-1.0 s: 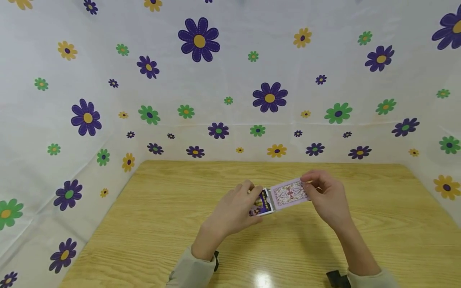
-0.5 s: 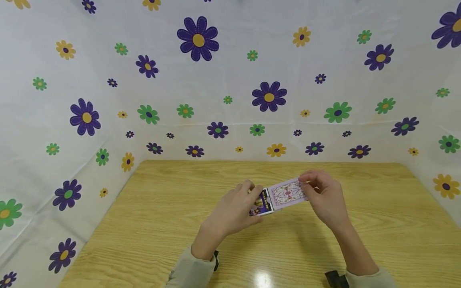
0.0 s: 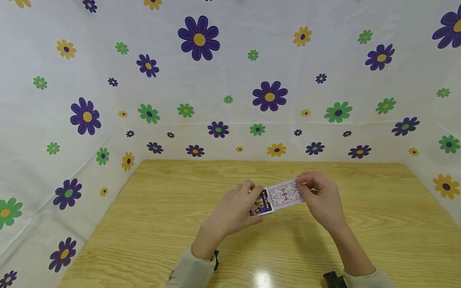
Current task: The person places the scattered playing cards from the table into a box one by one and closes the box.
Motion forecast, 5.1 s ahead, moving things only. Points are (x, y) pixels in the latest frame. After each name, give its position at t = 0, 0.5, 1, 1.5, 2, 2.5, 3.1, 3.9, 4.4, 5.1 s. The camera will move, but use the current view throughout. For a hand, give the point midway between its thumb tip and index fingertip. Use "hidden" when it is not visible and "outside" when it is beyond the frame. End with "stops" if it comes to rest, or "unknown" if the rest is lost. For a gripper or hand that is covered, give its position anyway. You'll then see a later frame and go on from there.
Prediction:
purple playing card box: (258, 204) (258, 205) (259, 204) (262, 201) (263, 199) (260, 186) (272, 189) (276, 200) stops
pink-backed playing cards: (285, 194) (278, 197) (275, 197) (278, 196) hidden hidden hidden hidden hidden hidden
left hand: (255, 200) (256, 201) (257, 200) (259, 198) (259, 195) (255, 181) (262, 181) (259, 179) (257, 176) (259, 179)
right hand: (287, 182) (280, 185) (274, 185) (269, 189) (266, 189) (269, 188) (281, 185) (277, 180) stops

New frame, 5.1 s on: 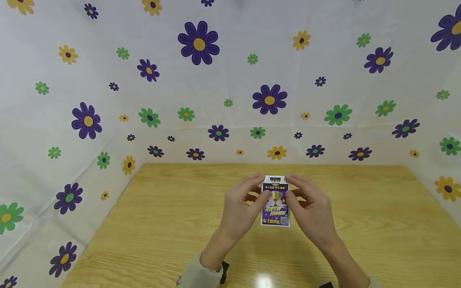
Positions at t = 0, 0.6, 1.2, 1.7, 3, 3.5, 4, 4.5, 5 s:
purple playing card box: (275, 204) (274, 203) (274, 201) (278, 191) (275, 181) (275, 187) stops

